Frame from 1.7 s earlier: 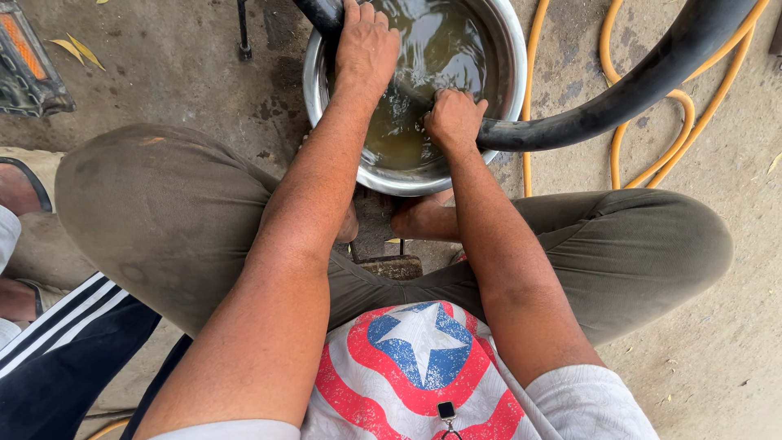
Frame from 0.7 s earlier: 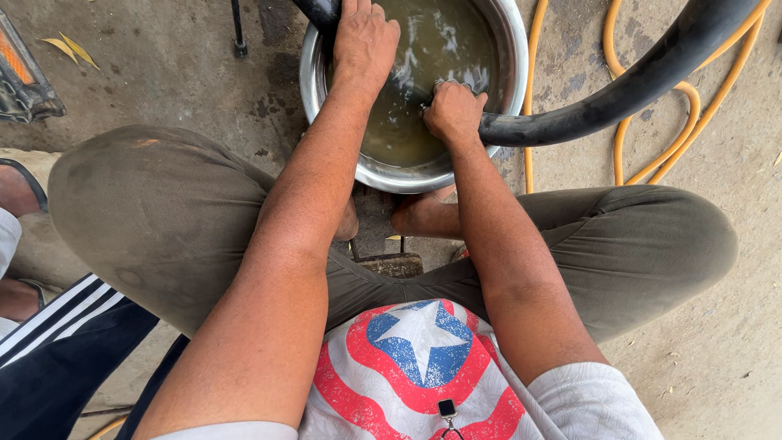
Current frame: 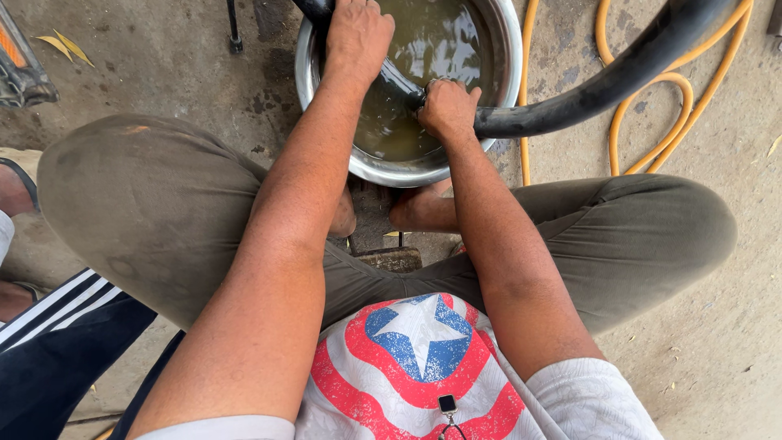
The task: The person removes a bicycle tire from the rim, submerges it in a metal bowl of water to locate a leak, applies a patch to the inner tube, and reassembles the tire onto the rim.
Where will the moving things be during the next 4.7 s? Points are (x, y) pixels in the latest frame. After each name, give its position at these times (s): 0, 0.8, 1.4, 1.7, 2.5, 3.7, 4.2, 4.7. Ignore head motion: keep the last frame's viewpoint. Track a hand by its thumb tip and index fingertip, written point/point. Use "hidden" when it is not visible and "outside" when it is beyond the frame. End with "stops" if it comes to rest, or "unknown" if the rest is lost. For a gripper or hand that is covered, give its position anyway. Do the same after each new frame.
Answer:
black rubber inner tube: (513, 121) (520, 110) (498, 119) (500, 120) (498, 122) (458, 93) (456, 97) (454, 100)
left hand: (369, 31)/(373, 24) (377, 64)/(401, 37) (379, 58)/(373, 58) (375, 63)/(372, 63) (366, 70)/(367, 67) (433, 83)/(424, 60) (426, 105)/(421, 68) (431, 107)/(418, 73)
right hand: (421, 114)/(432, 100) (439, 109)/(450, 71) (427, 95)/(427, 94) (423, 98)/(423, 93) (425, 102)/(426, 95) (465, 135)/(464, 102) (464, 139)/(464, 107) (464, 145)/(469, 111)

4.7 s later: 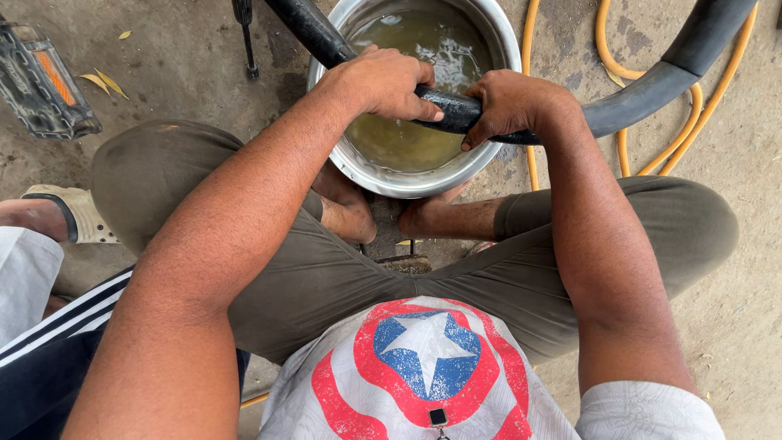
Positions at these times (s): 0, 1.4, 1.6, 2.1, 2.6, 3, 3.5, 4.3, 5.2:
black rubber inner tube: (458, 112) (453, 112) (452, 109) (476, 102) (411, 99) (389, 92) (394, 97) (460, 120) (460, 121)
left hand: (436, 121)/(423, 90) (426, 119)/(416, 93) (424, 117)/(415, 91) (426, 107)/(411, 70) (392, 115)/(384, 78) (377, 109)/(373, 74) (381, 113)/(378, 75) (397, 119)/(390, 81) (397, 122)/(388, 85)
right hand: (469, 155)/(473, 123) (469, 152)/(468, 115) (471, 149)/(466, 111) (527, 69)/(531, 50) (622, 260)/(632, 253) (558, 308)/(554, 307) (494, 289)/(481, 289) (515, 280)/(508, 274) (520, 285)/(529, 283)

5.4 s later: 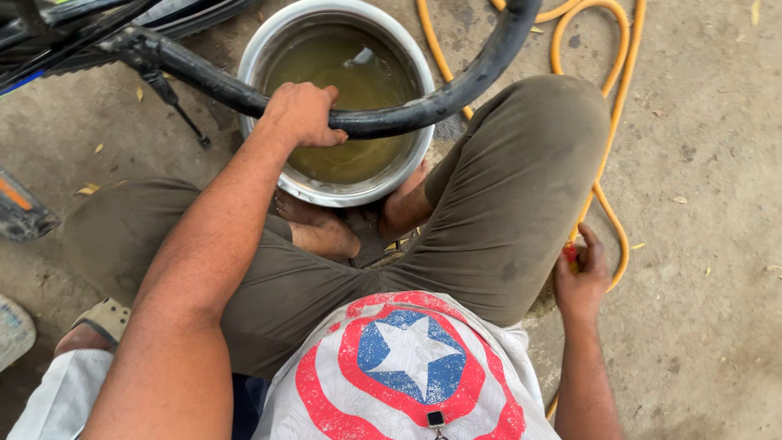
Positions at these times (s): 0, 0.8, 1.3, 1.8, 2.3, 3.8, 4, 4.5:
black rubber inner tube: (397, 120) (399, 120) (399, 122) (396, 124) (396, 124) (450, 79) (438, 83) (492, 57)
red and yellow glue tube: (572, 253) (614, 174) (611, 176) (615, 176) (632, 182) (770, 95) (507, 67) (405, 63)
left hand: (341, 140)/(325, 110) (342, 141)/(325, 108) (339, 144)/(322, 110) (338, 145)/(323, 111) (337, 146)/(323, 112) (362, 97)/(342, 69) (362, 93)/(340, 65) (377, 75)/(362, 57)
right hand: (558, 252)/(574, 237) (658, 146)/(628, 148) (656, 147)/(626, 150) (667, 163)/(618, 152) (611, 149)/(632, 150) outside (509, 73)/(515, 21) (382, 84)/(393, 75)

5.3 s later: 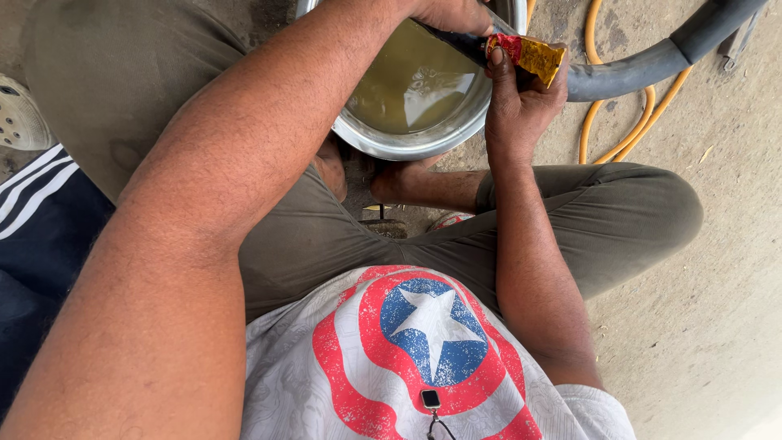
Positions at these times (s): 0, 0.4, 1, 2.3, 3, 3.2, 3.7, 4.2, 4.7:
black rubber inner tube: (586, 82) (591, 81) (582, 94) (580, 97) (576, 97) (517, 83) (529, 93) (496, 103) (475, 92)
red and yellow glue tube: (527, 55) (528, 54) (513, 62) (513, 60) (493, 83) (596, 53) hidden hidden hidden
right hand: (498, 52)/(522, 49) (499, 49)/(519, 47) (486, 57)/(507, 57) (487, 55)/(507, 56) (491, 67)/(507, 76) (561, 46)/(584, 38) outside (564, 166)/(564, 166) (547, 35)/outside

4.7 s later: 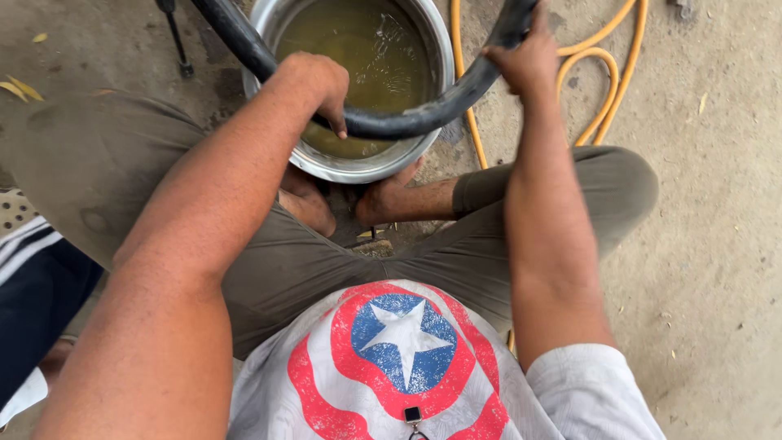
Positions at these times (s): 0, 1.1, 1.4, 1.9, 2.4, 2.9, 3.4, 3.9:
black rubber inner tube: (434, 115) (364, 117) (361, 116) (366, 110) (369, 100) (367, 102) (362, 109) (363, 103)
left hand: (338, 143)/(323, 109) (325, 198)/(341, 154) (330, 194)/(341, 153) (341, 181)/(333, 163) (339, 182)/(345, 130) (346, 195)/(349, 155) (353, 190)/(346, 168) (351, 184)/(345, 165)
right hand: (485, 52)/outside (382, 79)/(429, 20) (380, 74)/(433, 14) (380, 70)/(434, 1) (382, 77)/outside (375, 101)/(394, 34) (376, 102)/(378, 44) (376, 101)/(378, 46)

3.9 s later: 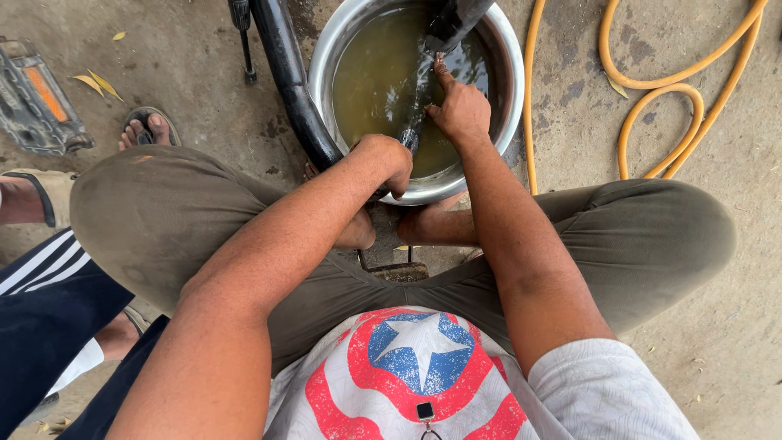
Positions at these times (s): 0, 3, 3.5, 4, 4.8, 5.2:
black rubber inner tube: (415, 116) (514, 118) (565, 90) (562, 101) (537, 101) (534, 82)
right hand: (429, 113)/(438, 57) (444, 144)/(443, 109) (486, 98)/(491, 63) (363, 16)/outside (301, 15)/outside outside

